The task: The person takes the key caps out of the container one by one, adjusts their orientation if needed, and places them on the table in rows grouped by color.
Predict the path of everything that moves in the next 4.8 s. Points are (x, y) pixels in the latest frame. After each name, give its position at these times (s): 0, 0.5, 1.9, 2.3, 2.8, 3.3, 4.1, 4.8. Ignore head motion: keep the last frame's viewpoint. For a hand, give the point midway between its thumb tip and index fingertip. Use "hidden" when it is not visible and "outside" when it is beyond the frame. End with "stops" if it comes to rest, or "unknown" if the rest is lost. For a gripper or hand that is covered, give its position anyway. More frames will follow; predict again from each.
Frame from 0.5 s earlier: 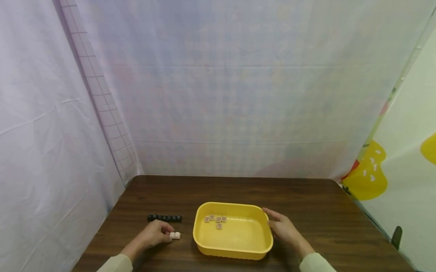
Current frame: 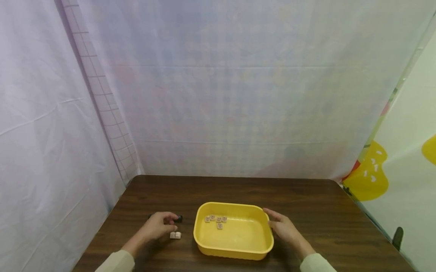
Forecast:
pale pink key cap: (220, 226) (220, 226) hidden hidden (224, 218) (216, 207) (184, 211) (164, 224)
left hand: (185, 221) (217, 207) (229, 225) (229, 223) (232, 217) (225, 206) (194, 210) (173, 222)

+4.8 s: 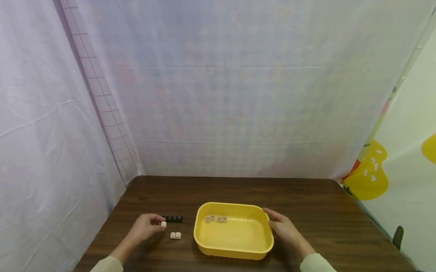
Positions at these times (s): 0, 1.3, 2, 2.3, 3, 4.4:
pale pink key cap: (163, 224) (167, 235) stops
left hand: (173, 222) (175, 233) (191, 209) (207, 205) (234, 213) (228, 222)

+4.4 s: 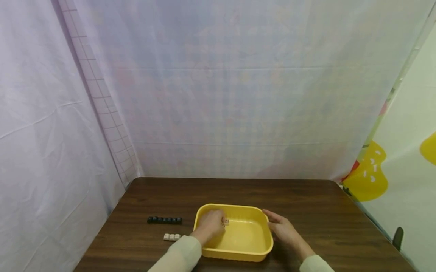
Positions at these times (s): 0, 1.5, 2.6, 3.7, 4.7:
pale pink key cap: (222, 222) (217, 216) (179, 216) (161, 235) (161, 235)
left hand: (227, 223) (226, 215) (188, 214) (169, 235) (179, 214)

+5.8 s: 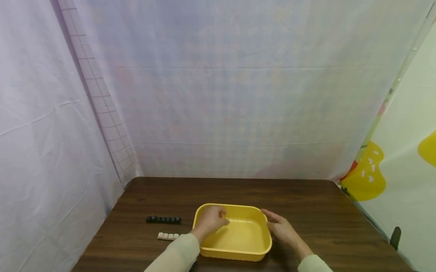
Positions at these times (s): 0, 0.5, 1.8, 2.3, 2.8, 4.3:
pale pink key cap: (226, 222) (226, 222) (224, 218) (212, 210) (189, 207) (155, 234)
left hand: (233, 216) (233, 222) (232, 218) (221, 209) (198, 205) (162, 234)

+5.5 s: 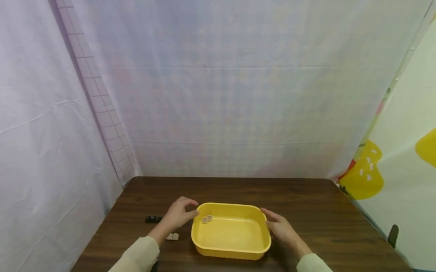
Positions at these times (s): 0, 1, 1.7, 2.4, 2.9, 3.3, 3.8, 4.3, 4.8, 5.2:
pale pink key cap: (209, 218) (210, 219) (211, 213) (211, 209) (208, 206) (193, 205) (166, 211) (147, 225) (149, 234) (150, 235)
left hand: (205, 207) (218, 216) (220, 212) (220, 209) (218, 205) (201, 205) (176, 210) (157, 223) (157, 233) (158, 232)

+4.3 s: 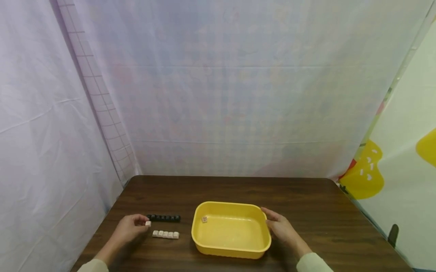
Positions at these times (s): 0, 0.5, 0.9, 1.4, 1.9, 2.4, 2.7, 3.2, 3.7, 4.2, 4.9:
pale pink key cap: (148, 224) (149, 233) stops
pale pink key cap: (204, 219) (204, 219) (204, 219) (204, 219) (204, 219) hidden hidden hidden (209, 214) (211, 207) (199, 202)
left hand: (157, 222) (157, 232) (158, 231) (169, 212) (206, 206) (214, 214) (213, 216) (213, 220) (218, 214) (223, 205) (208, 200)

